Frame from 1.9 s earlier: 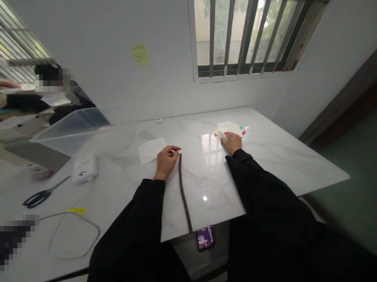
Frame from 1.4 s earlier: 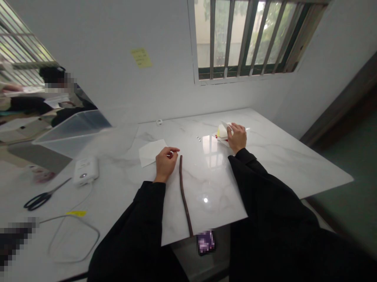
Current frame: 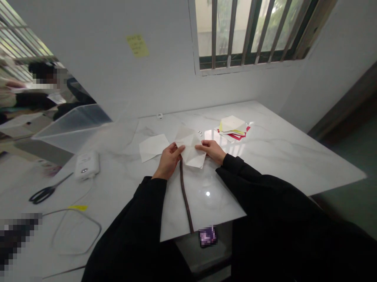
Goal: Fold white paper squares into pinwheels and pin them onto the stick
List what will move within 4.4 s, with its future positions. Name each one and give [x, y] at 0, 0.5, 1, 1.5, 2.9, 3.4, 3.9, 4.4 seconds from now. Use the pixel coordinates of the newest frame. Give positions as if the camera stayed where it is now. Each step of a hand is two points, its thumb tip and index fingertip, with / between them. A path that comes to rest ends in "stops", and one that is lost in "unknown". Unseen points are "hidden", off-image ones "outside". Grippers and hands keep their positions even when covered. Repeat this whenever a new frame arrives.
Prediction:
left hand: [186, 146]/[185, 142] [189, 148]/[187, 143] [189, 149]/[187, 145] [189, 149]/[187, 143] [191, 149]/[188, 144] stops

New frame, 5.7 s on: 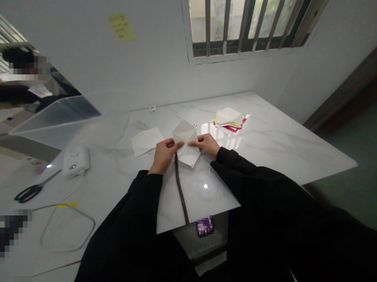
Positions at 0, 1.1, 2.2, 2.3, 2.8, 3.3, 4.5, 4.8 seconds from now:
white paper square: [186, 143] [190, 141] [192, 137] [191, 135] [188, 136] [184, 140] [188, 141] [188, 141]
left hand: [185, 142]/[183, 142] [184, 141]/[182, 149] [190, 149]/[191, 143] [191, 147]/[190, 145] [188, 141]/[183, 135] [183, 141]/[175, 131] [188, 143]/[184, 141] [186, 143]/[183, 140]

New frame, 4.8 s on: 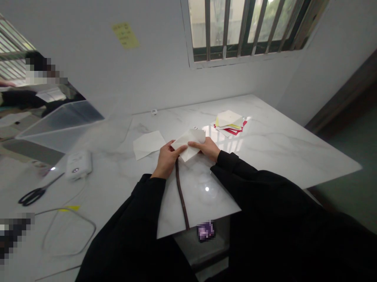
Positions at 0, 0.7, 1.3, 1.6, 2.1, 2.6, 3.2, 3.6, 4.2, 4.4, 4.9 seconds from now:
left hand: [187, 146]/[184, 144] [188, 146]/[188, 145] [188, 146]/[187, 144] [188, 146]/[187, 144] [187, 144]/[186, 144] [179, 139]/[179, 142] [180, 141]/[178, 141] [182, 141]/[179, 143] [183, 140]/[183, 143] [183, 141]/[183, 143] [186, 143]/[186, 145]

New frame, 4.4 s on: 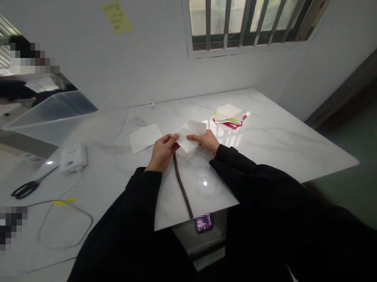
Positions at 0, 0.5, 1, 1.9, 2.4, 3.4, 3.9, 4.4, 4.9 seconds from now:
white paper square: [189, 135] [189, 137] [190, 135] [192, 129] [190, 134] [182, 139] stops
left hand: [181, 135]/[180, 136] [183, 137]/[183, 139] [187, 139]/[187, 143] [192, 146]/[191, 146] [188, 140]/[187, 139] [182, 137]/[181, 137] [184, 138]/[183, 137] [185, 138]/[183, 137] [187, 139]/[186, 140]

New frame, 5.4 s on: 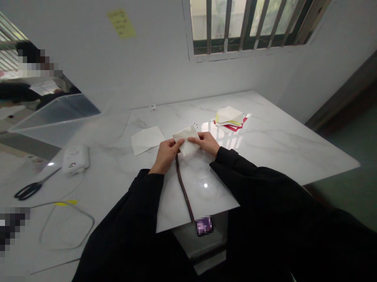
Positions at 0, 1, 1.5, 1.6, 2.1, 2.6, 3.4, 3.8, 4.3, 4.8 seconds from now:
white paper square: [187, 140] [187, 142] [187, 143] [187, 143] [189, 145] [185, 141] [173, 135] [176, 138] stops
left hand: [187, 139]/[187, 142] [187, 140]/[187, 142] [188, 141]/[187, 143] [190, 142]/[187, 143] [191, 144]/[189, 145] [185, 140]/[184, 139] [174, 135]/[172, 136] [175, 137]/[174, 137] stops
right hand: [187, 138]/[189, 141] [186, 140]/[188, 141] [185, 140]/[188, 142] [188, 136]/[191, 142] [191, 130]/[193, 138] [189, 134]/[192, 144] [187, 138]/[187, 147] [199, 133]/[200, 131] [195, 127]/[196, 126] [199, 123]/[199, 123]

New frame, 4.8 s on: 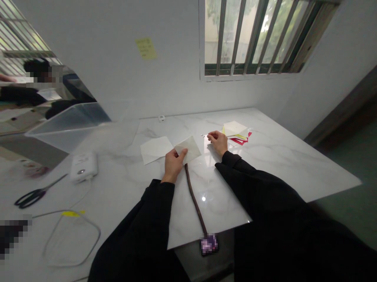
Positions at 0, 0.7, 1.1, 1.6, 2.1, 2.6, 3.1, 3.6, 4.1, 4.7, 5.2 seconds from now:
white paper square: [188, 150] [193, 150] [198, 152] [199, 153] [199, 154] [200, 153] [201, 150] [200, 150] [200, 151] [201, 151] [206, 150]
small pin: [208, 137] [206, 149] [201, 154] [200, 155] hidden hidden hidden hidden hidden hidden hidden
left hand: [188, 148]/[187, 149] [193, 150]/[192, 149] [199, 151]/[199, 152] [200, 152]/[200, 152] [202, 152]/[201, 153] [202, 153]/[201, 153] [202, 153]/[202, 152] [202, 153]/[201, 153] [202, 153]/[201, 153] [202, 153]/[200, 151] [187, 146]/[186, 149]
right hand: [208, 135]/[208, 135] [208, 148]/[209, 148] [201, 155]/[201, 155] [202, 154]/[201, 154] [201, 155]/[202, 155] [201, 154]/[203, 155] [201, 154]/[203, 142] [201, 154]/[203, 148] [201, 155]/[201, 149] [201, 155]/[200, 149] [205, 150]/[204, 147]

